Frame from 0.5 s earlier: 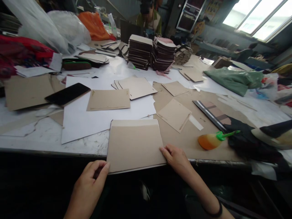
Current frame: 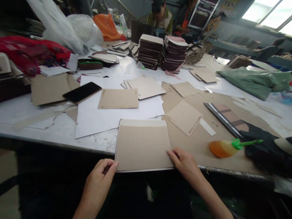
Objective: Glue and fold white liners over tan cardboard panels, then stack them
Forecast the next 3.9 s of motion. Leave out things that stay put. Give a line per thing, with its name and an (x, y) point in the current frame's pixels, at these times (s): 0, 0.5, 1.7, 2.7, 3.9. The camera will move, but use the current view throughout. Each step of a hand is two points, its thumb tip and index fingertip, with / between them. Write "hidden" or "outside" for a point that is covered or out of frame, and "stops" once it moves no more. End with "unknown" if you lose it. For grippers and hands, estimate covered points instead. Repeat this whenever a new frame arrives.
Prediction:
left hand: (119, 162)/(117, 166) (118, 161)/(117, 167) (119, 160)/(115, 168) (124, 161)/(121, 160) (123, 160)/(121, 160)

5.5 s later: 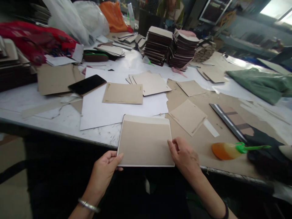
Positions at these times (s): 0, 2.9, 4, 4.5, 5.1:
tan cardboard sheet: (146, 144) hidden (91, 106) stops
white liner panel: (146, 120) hidden (93, 88) stops
tan cardboard sheet: (123, 93) hidden hidden (203, 121) (164, 130)
white liner panel: (152, 83) (152, 83) (144, 122) (145, 110) (145, 110)

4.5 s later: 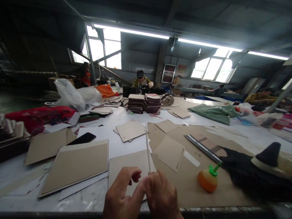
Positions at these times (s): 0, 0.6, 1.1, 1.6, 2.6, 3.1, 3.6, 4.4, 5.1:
tan cardboard sheet: (148, 155) (135, 167) (134, 174) (135, 178) (132, 180) (132, 182) (134, 182) (133, 181) (132, 183)
left hand: (144, 178)/(140, 178) (113, 172)/(108, 169) (115, 174)/(111, 177) (111, 183)/(108, 193) stops
right hand: (150, 178)/(148, 184) (162, 162)/(159, 156) (159, 168)/(160, 173) (156, 171)/(160, 177) (156, 175)/(158, 179) (157, 177)/(158, 179) stops

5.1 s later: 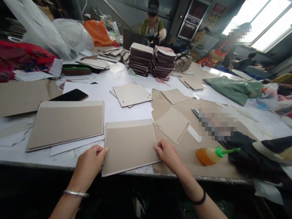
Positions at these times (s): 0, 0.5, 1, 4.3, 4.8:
tan cardboard sheet: (130, 148) (132, 148) (131, 148) hidden (74, 122)
white liner panel: (129, 123) (131, 123) (130, 123) hidden (77, 103)
white liner panel: (132, 94) (132, 94) (132, 94) (121, 94) (127, 120)
right hand: (157, 147)/(158, 148) (157, 146)/(158, 148) (158, 146)/(158, 148) (140, 107)/(138, 104) (170, 138)/(172, 132)

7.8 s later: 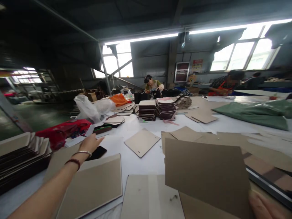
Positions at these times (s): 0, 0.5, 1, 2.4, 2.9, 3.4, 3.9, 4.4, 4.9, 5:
tan cardboard sheet: hidden (164, 184) (147, 218) (181, 181) (164, 204) outside outside outside stops

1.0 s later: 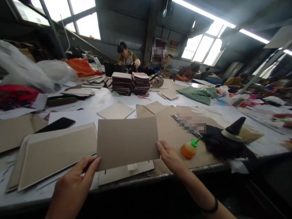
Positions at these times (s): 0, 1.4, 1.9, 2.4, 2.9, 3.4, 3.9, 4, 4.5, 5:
tan cardboard sheet: (128, 142) (146, 128) (137, 138) (125, 152) (124, 155) (125, 157) (125, 158) stops
right hand: (156, 143)/(154, 150) (176, 137)/(170, 143) unknown

